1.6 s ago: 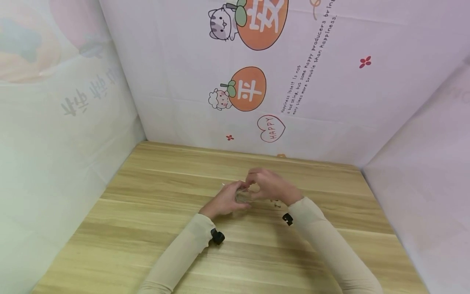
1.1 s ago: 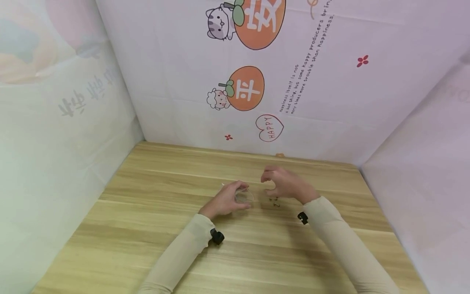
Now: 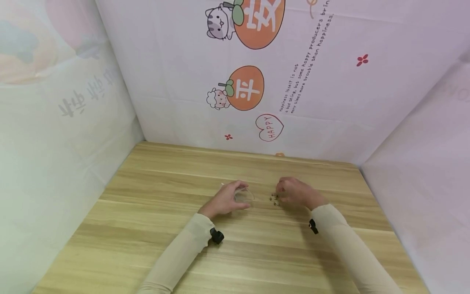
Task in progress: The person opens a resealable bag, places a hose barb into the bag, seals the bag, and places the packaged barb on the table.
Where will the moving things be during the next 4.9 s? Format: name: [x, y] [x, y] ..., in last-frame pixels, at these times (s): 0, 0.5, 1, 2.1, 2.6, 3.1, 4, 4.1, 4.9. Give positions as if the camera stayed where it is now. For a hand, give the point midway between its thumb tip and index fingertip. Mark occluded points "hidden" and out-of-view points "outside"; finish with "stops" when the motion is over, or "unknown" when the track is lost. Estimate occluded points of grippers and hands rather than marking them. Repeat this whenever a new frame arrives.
small metal hose barb: [277, 194] [277, 194] [277, 195] [273, 192] [264, 191] [253, 191] hidden hidden hidden
right hand: [284, 198] [282, 197] [282, 197] [281, 192] [270, 191] [260, 191] [253, 192] [255, 192] [274, 190]

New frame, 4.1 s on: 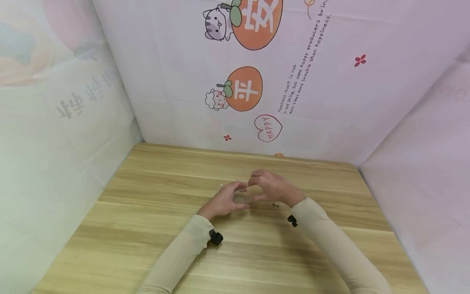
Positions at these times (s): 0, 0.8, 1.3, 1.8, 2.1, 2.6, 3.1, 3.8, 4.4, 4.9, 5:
small metal hose barb: [270, 196] [270, 196] [270, 196] [271, 196] [270, 195] [270, 194] [269, 194] [269, 193] [263, 191] [251, 191] [249, 191]
right hand: [254, 192] [273, 191] [279, 195] [277, 196] [276, 196] [275, 196] [272, 195] [276, 194] [270, 190] [257, 192] [254, 192]

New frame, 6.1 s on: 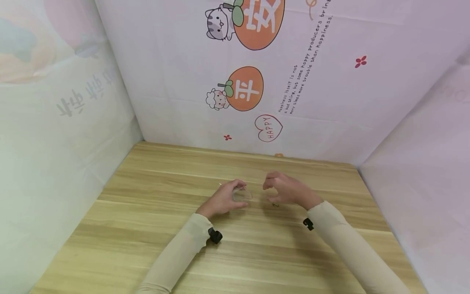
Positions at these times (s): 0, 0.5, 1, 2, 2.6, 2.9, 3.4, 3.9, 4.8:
small metal hose barb: [278, 205] [278, 205] [278, 205] [277, 205] [278, 202] [276, 198] [265, 195] [250, 191] hidden
right hand: [270, 195] [281, 202] [283, 208] [281, 207] [282, 204] [281, 201] [271, 196] [256, 192] [255, 189]

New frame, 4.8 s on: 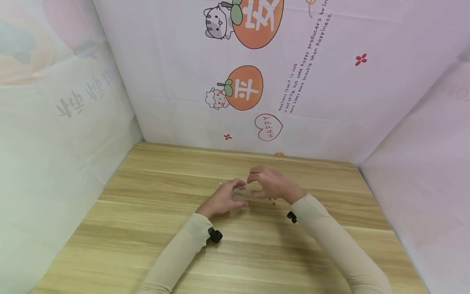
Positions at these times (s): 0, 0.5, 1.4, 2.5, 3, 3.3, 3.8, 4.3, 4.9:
small metal hose barb: [275, 199] [275, 199] [275, 199] [275, 198] [277, 197] [278, 195] [273, 192] [257, 189] [243, 189]
right hand: [255, 189] [271, 190] [281, 197] [279, 200] [281, 199] [283, 198] [279, 194] [263, 189] [249, 191]

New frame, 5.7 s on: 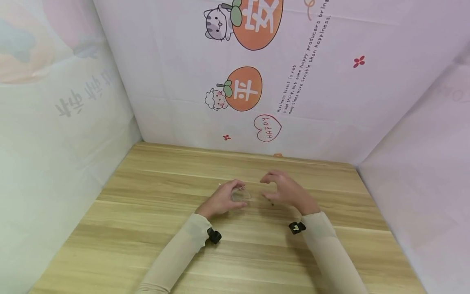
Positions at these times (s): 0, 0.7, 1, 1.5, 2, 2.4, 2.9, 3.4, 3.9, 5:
small metal hose barb: [272, 204] [272, 204] [272, 204] [273, 204] [273, 204] [273, 206] [271, 203] [268, 197] [257, 192] hidden
right hand: [266, 190] [277, 204] [277, 206] [277, 207] [276, 207] [278, 208] [278, 206] [276, 199] [263, 193] [247, 189]

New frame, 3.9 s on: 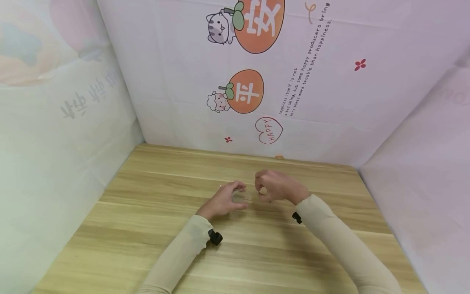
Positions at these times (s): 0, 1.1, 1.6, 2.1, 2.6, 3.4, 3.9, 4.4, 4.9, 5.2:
small metal hose barb: [270, 201] [270, 201] [270, 201] [270, 201] [270, 201] [270, 200] [270, 200] [269, 197] [261, 195] [255, 193]
right hand: [265, 195] [249, 191] [267, 196] [275, 200] [275, 203] [274, 203] [275, 204] [273, 200] [266, 198] [260, 195]

